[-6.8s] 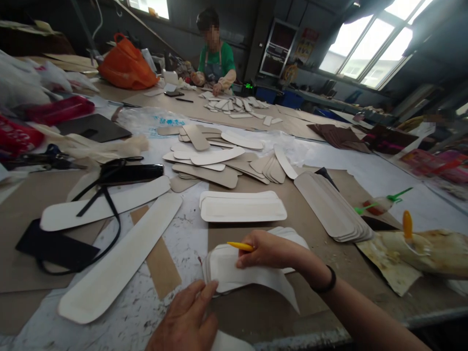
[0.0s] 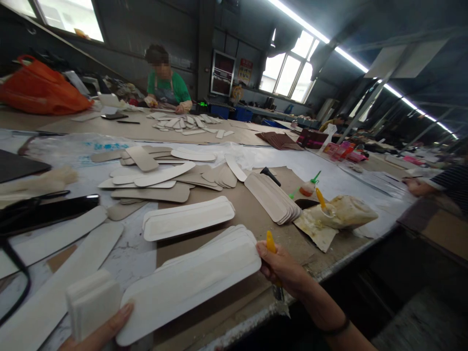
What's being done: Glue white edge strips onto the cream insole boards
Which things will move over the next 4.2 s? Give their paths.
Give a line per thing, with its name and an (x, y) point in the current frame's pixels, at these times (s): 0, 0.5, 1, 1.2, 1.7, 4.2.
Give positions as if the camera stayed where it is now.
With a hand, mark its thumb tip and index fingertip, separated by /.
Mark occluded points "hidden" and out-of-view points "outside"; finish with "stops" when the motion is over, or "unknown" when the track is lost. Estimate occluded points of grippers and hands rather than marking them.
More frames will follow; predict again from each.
yellow-handled glue brush: (274, 263) (255, 215) (258, 225) (232, 249) (201, 260) (270, 254)
cream insole board: (192, 288) (190, 223) (193, 216) stops
white strip: (192, 289) (190, 224) (193, 216) stops
bundle of white strips: hidden (97, 258) (126, 285) (126, 298) (114, 334) hidden
right hand: (256, 241)/(262, 260) (236, 203)/(245, 215) (250, 208)/(248, 222) (232, 224)/(227, 243) (188, 255)/(198, 257) (258, 251)/(257, 255)

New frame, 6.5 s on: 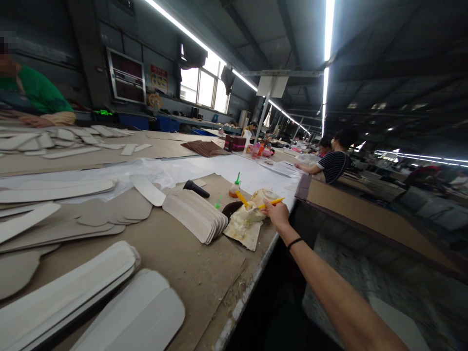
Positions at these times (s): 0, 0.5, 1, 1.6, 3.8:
yellow-handled glue brush: (271, 204) (269, 212) (267, 222) outside (199, 312)

